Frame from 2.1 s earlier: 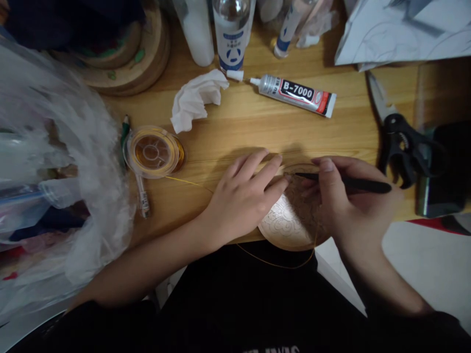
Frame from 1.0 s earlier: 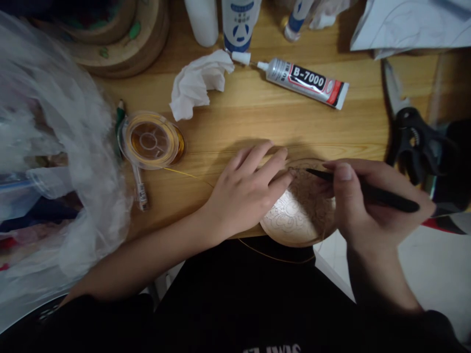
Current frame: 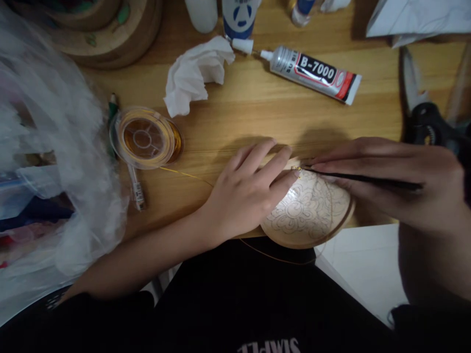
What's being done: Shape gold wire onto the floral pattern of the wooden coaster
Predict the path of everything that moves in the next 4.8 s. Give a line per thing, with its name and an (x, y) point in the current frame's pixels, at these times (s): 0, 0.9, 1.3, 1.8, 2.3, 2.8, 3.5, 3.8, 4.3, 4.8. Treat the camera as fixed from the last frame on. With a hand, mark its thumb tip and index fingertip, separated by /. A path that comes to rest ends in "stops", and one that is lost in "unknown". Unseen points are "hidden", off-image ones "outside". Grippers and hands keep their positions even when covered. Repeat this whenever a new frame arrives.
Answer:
black tweezers: (361, 178) (360, 183) (361, 183) (362, 184) (362, 183) (365, 181) (353, 192) (343, 196) (348, 195) (352, 194)
gold wire strand: (278, 260) (277, 258) (275, 265) (277, 267) (276, 266) (278, 266) (271, 270) (263, 272) stops
left hand: (281, 182)/(291, 174) (283, 182)/(295, 175) (286, 185)/(295, 174) (280, 179)/(297, 164) (287, 189)/(297, 170) stops
right hand: (330, 185)/(321, 170) (317, 179)/(320, 165) (317, 180)/(319, 167) (322, 182)/(322, 166) (322, 182)/(322, 165) (324, 180)/(323, 164) (319, 180)/(321, 170) (317, 184)/(316, 173) stops

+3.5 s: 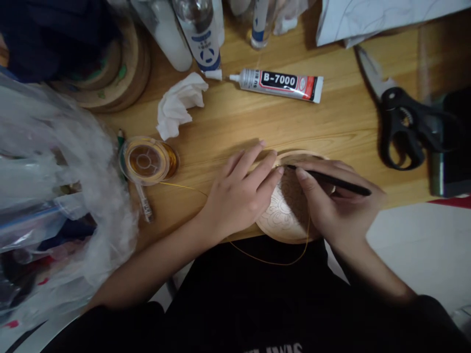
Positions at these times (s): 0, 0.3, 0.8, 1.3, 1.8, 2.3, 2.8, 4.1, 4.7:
black tweezers: (328, 179) (321, 185) (325, 183) (328, 182) (327, 175) (332, 172) (325, 181) (314, 184) (306, 185)
gold wire strand: (265, 262) (259, 266) (260, 267) (262, 267) (262, 264) (270, 249) (260, 262) (243, 263) (234, 259)

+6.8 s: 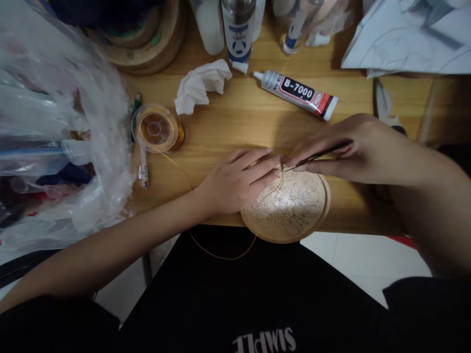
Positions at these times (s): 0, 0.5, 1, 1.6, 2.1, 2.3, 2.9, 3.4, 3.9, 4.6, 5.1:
black tweezers: (318, 155) (323, 160) (320, 159) (323, 163) (327, 171) (326, 172) (321, 180) (316, 187) (315, 188) (319, 179) (317, 180)
gold wire strand: (225, 259) (228, 257) (227, 256) (224, 257) (227, 259) (223, 259) (216, 257) (213, 254) (213, 250) (215, 244) (216, 235)
left hand: (270, 179)/(276, 174) (268, 181)/(277, 175) (269, 180)/(277, 173) (272, 177)/(277, 173) (272, 180)/(277, 172) (274, 180)/(277, 171) (269, 181)/(276, 174) (266, 179)/(274, 174) (273, 198)/(277, 174) (272, 194)/(276, 174) (269, 193)/(276, 174)
right hand: (300, 172)/(287, 166) (306, 172)/(287, 169) (304, 172)/(286, 166) (301, 176)/(289, 170) (301, 180)/(291, 174) (301, 181)/(292, 173) (294, 182)/(288, 173) (292, 187)/(285, 172) (292, 188)/(286, 171) (292, 179)/(287, 165) (289, 181)/(287, 163)

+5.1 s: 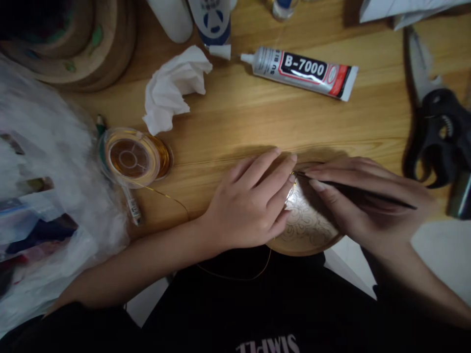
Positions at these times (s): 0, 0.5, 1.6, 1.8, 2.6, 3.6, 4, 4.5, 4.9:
black tweezers: (356, 190) (365, 194) (362, 196) (362, 198) (362, 196) (350, 208) (342, 213) (359, 203) (341, 211)
gold wire strand: (235, 279) (234, 277) (233, 279) (234, 277) (232, 270) (232, 273) (232, 274) (231, 284) (229, 285)
left hand: (287, 208)/(291, 181) (288, 206)/(292, 182) (291, 214)/(295, 182) (290, 211)/(291, 181) (278, 198)/(296, 182) stops
right hand: (311, 190)/(310, 174) (319, 191)/(319, 173) (320, 196)/(312, 186) (316, 196)/(313, 185) (315, 192)/(310, 180) (311, 197)/(310, 185) (306, 201)/(307, 184) (315, 193)/(319, 180) (306, 198)/(310, 184)

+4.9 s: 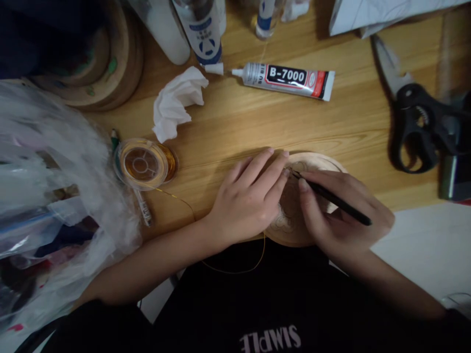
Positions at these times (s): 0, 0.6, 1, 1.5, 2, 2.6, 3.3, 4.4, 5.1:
black tweezers: (331, 197) (327, 199) (334, 197) (345, 195) (341, 187) (339, 192) (342, 191) (342, 192) (348, 159)
right hand: (301, 189)/(302, 175) (302, 192)/(296, 180) (306, 194)/(299, 180) (311, 191)/(301, 178) (307, 187)/(299, 178) (303, 189)/(300, 175) (308, 185)/(305, 175) (310, 190)/(303, 179) (321, 179)/(302, 167)

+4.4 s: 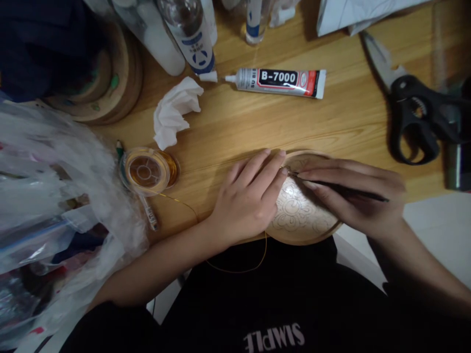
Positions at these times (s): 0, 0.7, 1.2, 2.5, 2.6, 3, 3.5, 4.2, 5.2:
black tweezers: (339, 187) (342, 155) (342, 154) (390, 171) (400, 178) (389, 206) (361, 190) (325, 189) (347, 184)
gold wire strand: (237, 273) (238, 267) (239, 264) (240, 284) (240, 284) (241, 285) (239, 285) (239, 282) (238, 280)
left hand: (271, 192)/(285, 173) (271, 192)/(285, 173) (272, 191)/(284, 172) (274, 190)/(291, 174) (275, 192)/(296, 170) (275, 193)/(293, 171) (273, 193)/(291, 172) (269, 194)/(285, 186) (267, 196)/(288, 177)
right hand: (308, 188)/(299, 177) (317, 176)/(298, 165) (310, 173)/(299, 164) (332, 176)/(339, 164) (340, 181)/(346, 169) (338, 203)/(339, 194) (334, 193)/(339, 160) (311, 195)/(306, 163) (328, 191)/(335, 155)

